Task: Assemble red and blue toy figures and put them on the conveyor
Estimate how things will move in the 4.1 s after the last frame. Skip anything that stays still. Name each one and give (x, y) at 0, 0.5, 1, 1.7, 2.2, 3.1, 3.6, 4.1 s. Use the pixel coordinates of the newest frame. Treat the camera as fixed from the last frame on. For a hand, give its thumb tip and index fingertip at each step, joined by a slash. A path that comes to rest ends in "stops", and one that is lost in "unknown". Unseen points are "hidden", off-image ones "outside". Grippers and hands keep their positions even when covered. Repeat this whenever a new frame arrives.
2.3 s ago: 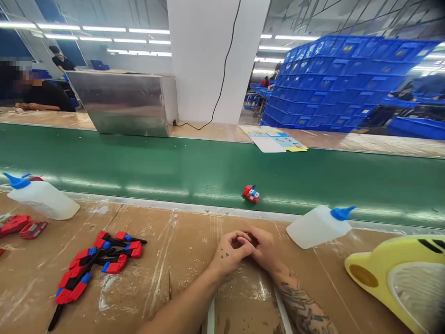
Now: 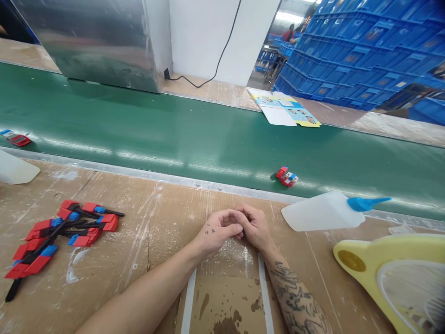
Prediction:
left hand: (246, 227)/(246, 222) (224, 209)/(235, 205) (211, 199)/(226, 193) (211, 199)/(225, 192) (213, 200)/(226, 194) (215, 198)/(228, 196) (206, 194)/(224, 192) (208, 195)/(225, 192)
right hand: (235, 211)/(233, 219) (249, 204)/(240, 211) (285, 196)/(275, 203) stops

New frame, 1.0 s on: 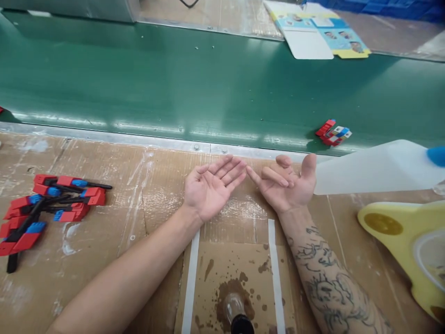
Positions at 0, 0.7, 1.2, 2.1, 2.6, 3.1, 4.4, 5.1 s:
right hand: (314, 151)/(298, 163) (318, 151)/(296, 161) (317, 151)/(296, 161) (319, 151)/(295, 161) (319, 151)/(297, 164) (319, 151)/(294, 164) (319, 152)/(293, 163) (270, 167)/(265, 170)

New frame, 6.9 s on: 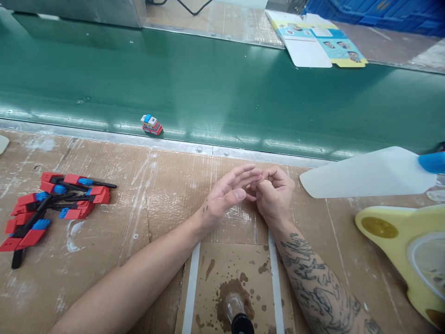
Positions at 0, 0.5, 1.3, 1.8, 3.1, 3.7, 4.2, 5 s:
red, white and blue toy car body: (152, 125) (152, 125) (152, 125) (152, 125) (389, 264) (351, 230) (358, 236) (326, 227)
red and blue toy part with black rod: (99, 194) (99, 194) (99, 194) (103, 192) (187, 294) outside outside (286, 215)
left hand: (249, 189)/(258, 166) (227, 169)/(244, 162) (254, 202)/(245, 206) (84, 216)/(97, 200) outside/(205, 329) outside outside (292, 228)/(270, 193)
right hand: (257, 182)/(262, 184) (255, 183)/(260, 185) (245, 175)/(252, 184) (205, 145)/(206, 133) (349, 206)/(313, 192) (326, 203)/(310, 187) (341, 223)/(317, 195) (316, 235)/(303, 195)

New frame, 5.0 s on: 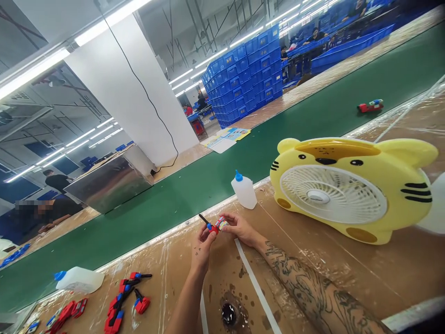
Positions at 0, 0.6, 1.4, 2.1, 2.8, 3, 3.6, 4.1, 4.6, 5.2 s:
red, white and blue toy car body: (222, 224) hidden hidden (191, 204) stops
red and blue toy part with black rod: (211, 228) (213, 220) (189, 201) stops
left hand: (215, 232)/(210, 224) (223, 218)/(216, 214) (195, 209)/(189, 203) (219, 227)/(221, 228) (205, 223)/(211, 223) (205, 222)/(212, 221) (204, 220)/(217, 219) (206, 219)/(216, 220) (209, 221)/(217, 221) (217, 225)/(221, 223)
right hand: (222, 229)/(219, 216) (220, 230)/(213, 215) (219, 227)/(219, 220) (221, 228)/(222, 232) (222, 231)/(224, 233) (223, 230)/(227, 234) (235, 206)/(235, 215) (242, 201)/(240, 212) stops

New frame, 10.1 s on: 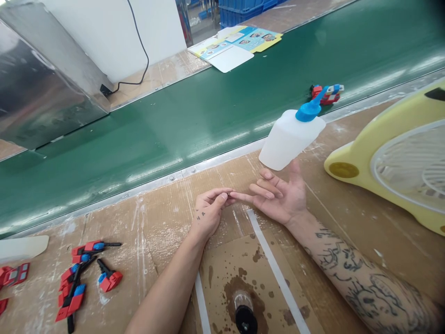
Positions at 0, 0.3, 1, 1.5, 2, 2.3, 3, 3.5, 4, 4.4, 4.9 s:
left hand: (231, 194)/(233, 190) (230, 193)/(233, 191) (228, 192)/(230, 191) (229, 193)/(231, 191) (225, 192)/(227, 190) (215, 188)/(216, 188) (221, 191)/(222, 191) (227, 195)/(225, 193) (229, 196)/(226, 194) stops
right hand: (298, 156)/(278, 174) (295, 157)/(276, 175) (293, 159)/(274, 176) (293, 158)/(274, 177) (289, 160)/(273, 178) (288, 161)/(274, 178) (289, 171)/(265, 193) (248, 269)/(240, 249) (251, 264)/(241, 247) (254, 257)/(242, 246) (260, 250)/(247, 242)

